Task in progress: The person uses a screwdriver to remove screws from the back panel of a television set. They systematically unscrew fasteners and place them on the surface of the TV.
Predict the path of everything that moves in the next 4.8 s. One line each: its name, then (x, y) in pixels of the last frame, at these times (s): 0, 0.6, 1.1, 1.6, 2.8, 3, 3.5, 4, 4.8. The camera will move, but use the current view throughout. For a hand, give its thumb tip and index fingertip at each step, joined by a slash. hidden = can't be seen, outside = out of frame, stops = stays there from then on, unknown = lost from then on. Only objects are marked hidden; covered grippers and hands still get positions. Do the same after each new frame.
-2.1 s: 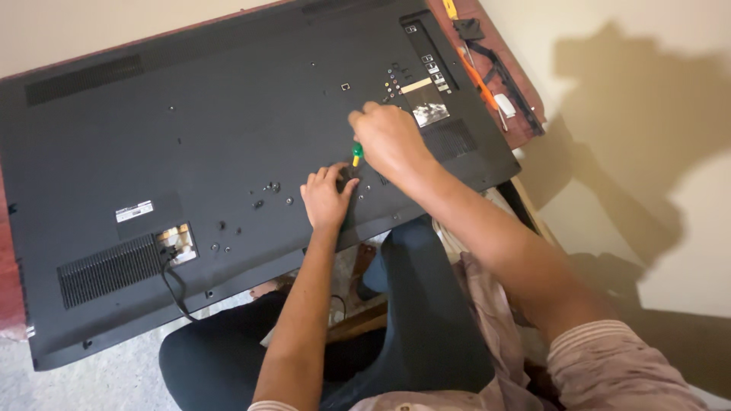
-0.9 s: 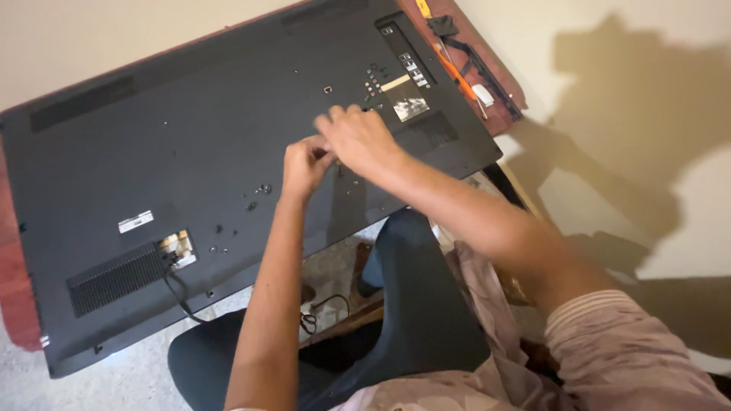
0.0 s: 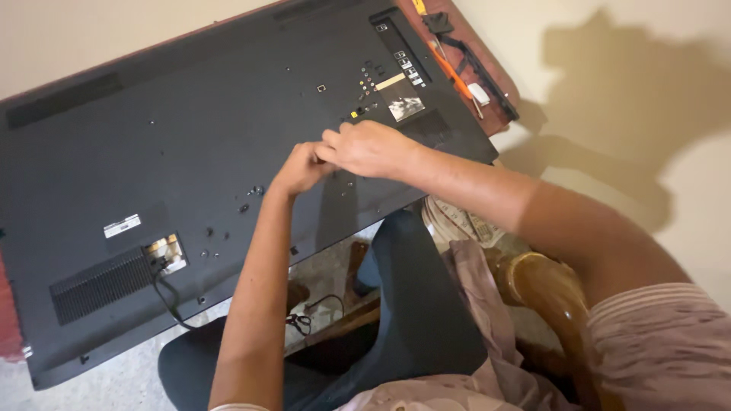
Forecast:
left hand: (344, 163)/(344, 156) (338, 191)/(323, 163) (340, 176)/(332, 167) (339, 176)/(334, 167) (337, 159)/(328, 145) (335, 159)/(327, 141) (329, 156)/(326, 140) (331, 158)/(322, 144) (343, 152)/(336, 138)
right hand: (339, 160)/(330, 148) (347, 149)/(333, 146) (352, 149)/(337, 149) (330, 159)/(327, 156) (336, 149)/(332, 140) (335, 152)/(336, 138) (326, 139)/(312, 134) (307, 141)/(315, 133) (332, 133)/(330, 123)

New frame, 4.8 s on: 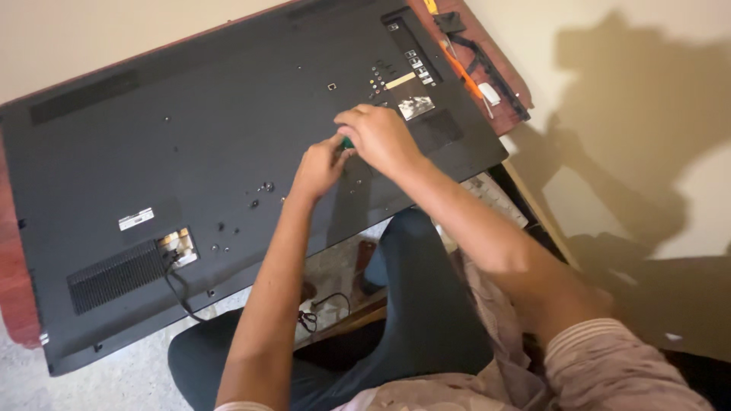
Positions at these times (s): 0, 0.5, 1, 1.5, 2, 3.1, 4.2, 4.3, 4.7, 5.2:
green and yellow screwdriver: (346, 144) (345, 154) (343, 163) (355, 159) (341, 145) (379, 139) (377, 148) stops
small black screw: hidden hidden hidden hidden hidden hidden hidden hidden (276, 218) (278, 203)
left hand: (352, 149)/(345, 136) (350, 143)/(341, 138) (348, 183)/(336, 162) (350, 175)/(344, 167) (346, 179)/(339, 165) (265, 195)/(254, 181) (271, 209)/(271, 203) (274, 212)/(273, 207) (276, 218)/(271, 212) (277, 208)/(273, 201)
right hand: (342, 130)/(340, 121) (331, 121)/(350, 120) (350, 156)/(356, 149) (369, 162)/(374, 149) (341, 138)/(338, 116) (382, 125)/(404, 126) (385, 159)/(379, 165) (384, 160)/(378, 164) (384, 161)/(378, 167) (390, 166)/(382, 171)

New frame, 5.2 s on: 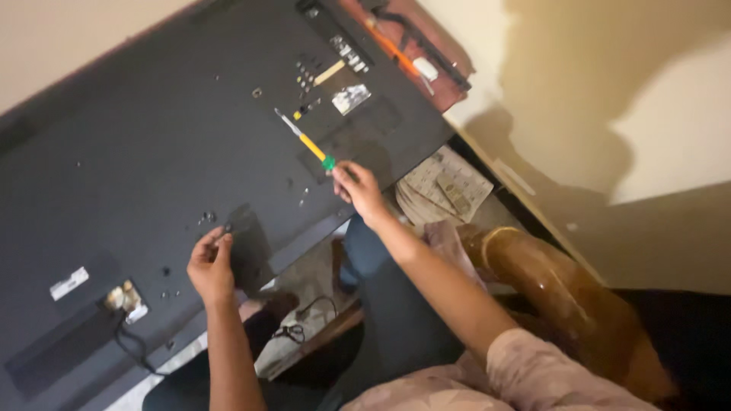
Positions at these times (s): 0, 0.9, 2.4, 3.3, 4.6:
green and yellow screwdriver: (320, 155) (421, 79) (422, 88) outside (382, 14)
small black screw: (227, 229) (343, 52) (365, 41) stops
left hand: (227, 236)/(221, 229) (343, 56)/(337, 46) (362, 44)/(362, 37) stops
right hand: (335, 168)/(328, 174) (420, 100)/(420, 99) (422, 107)/(419, 109) outside (403, 9)/(389, 4)

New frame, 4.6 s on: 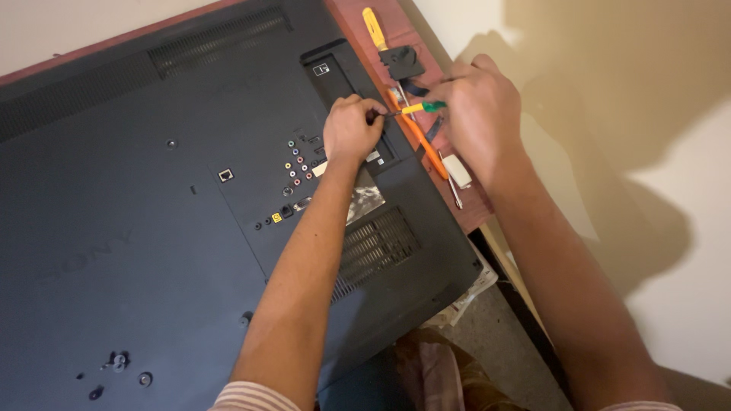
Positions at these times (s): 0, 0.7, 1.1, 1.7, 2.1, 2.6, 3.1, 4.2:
green and yellow screwdriver: (418, 107) (406, 99) (402, 97) (412, 95) (408, 98) (418, 98) (415, 101) (487, 191)
left hand: (379, 117)/(382, 112) (380, 118)/(384, 112) (380, 119)/(383, 112) (384, 122)/(384, 113) (384, 123)/(381, 110) (377, 118)/(379, 110) (374, 118)/(379, 108) (371, 91)/(373, 89)
right hand: (448, 108)/(430, 97) (432, 91)/(421, 79) (429, 83)/(422, 75) (442, 88)/(436, 68) (434, 86)/(424, 75) (440, 90)/(439, 71) (438, 96)/(433, 78) (497, 217)/(509, 208)

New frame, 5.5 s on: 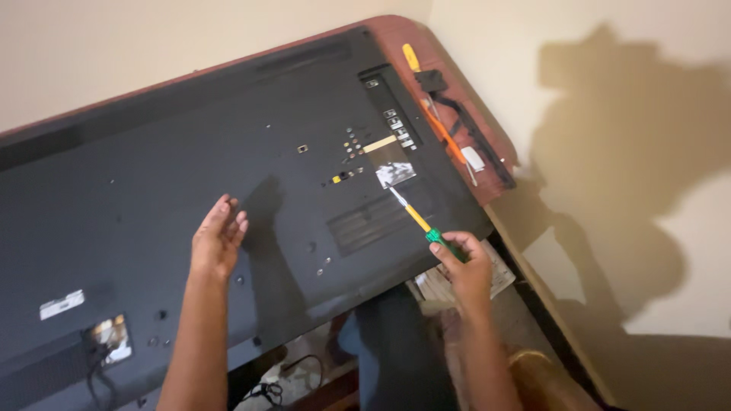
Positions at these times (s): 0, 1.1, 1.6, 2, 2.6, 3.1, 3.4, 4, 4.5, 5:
green and yellow screwdriver: (424, 225) (325, 248) (324, 258) (462, 248) (511, 278) (513, 278) (502, 261) (496, 254) (490, 251) (483, 249)
small black screw: hidden (302, 285) (307, 289) (370, 268) (447, 243) (444, 241) hidden hidden hidden hidden
left hand: (223, 207)/(227, 199) (299, 298)/(299, 272) (303, 293)/(303, 278) (404, 265)/(402, 252) (442, 249)/(443, 239) (439, 245)/(438, 235) (447, 256)/(447, 243) (452, 257)/(448, 241) (453, 258)/(447, 243) (453, 259)/(443, 237)
right hand: (435, 245)/(443, 237) (309, 285)/(317, 261) (312, 290)/(320, 269) (433, 267)/(443, 258) (483, 289)/(492, 283) (484, 290)/(495, 280) (511, 292)/(528, 270) (522, 268)/(510, 255) (514, 264)/(503, 252) (498, 257)/(496, 248)

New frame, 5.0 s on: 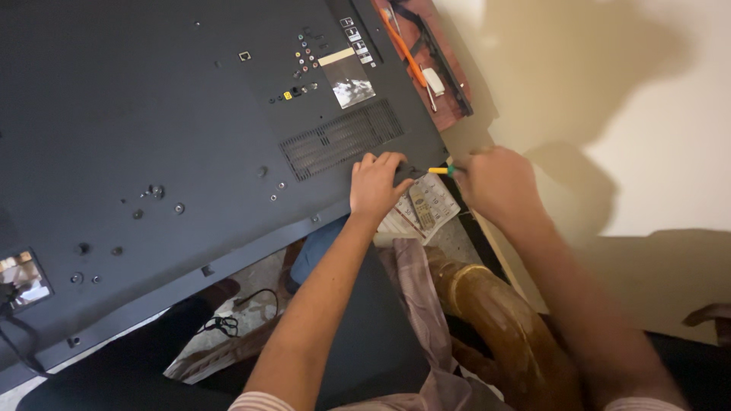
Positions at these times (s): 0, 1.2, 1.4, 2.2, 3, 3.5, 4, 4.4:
green and yellow screwdriver: (444, 170) (440, 164) (438, 160) (438, 163) (439, 163) (444, 161) (480, 158) (481, 174)
right hand: (458, 177)/(456, 169) (462, 156)/(452, 154) (465, 155)/(462, 153) (457, 164)/(447, 151) (448, 159)/(456, 147) (458, 145)/(461, 140) (498, 174)/(497, 155) (494, 190)/(497, 169)

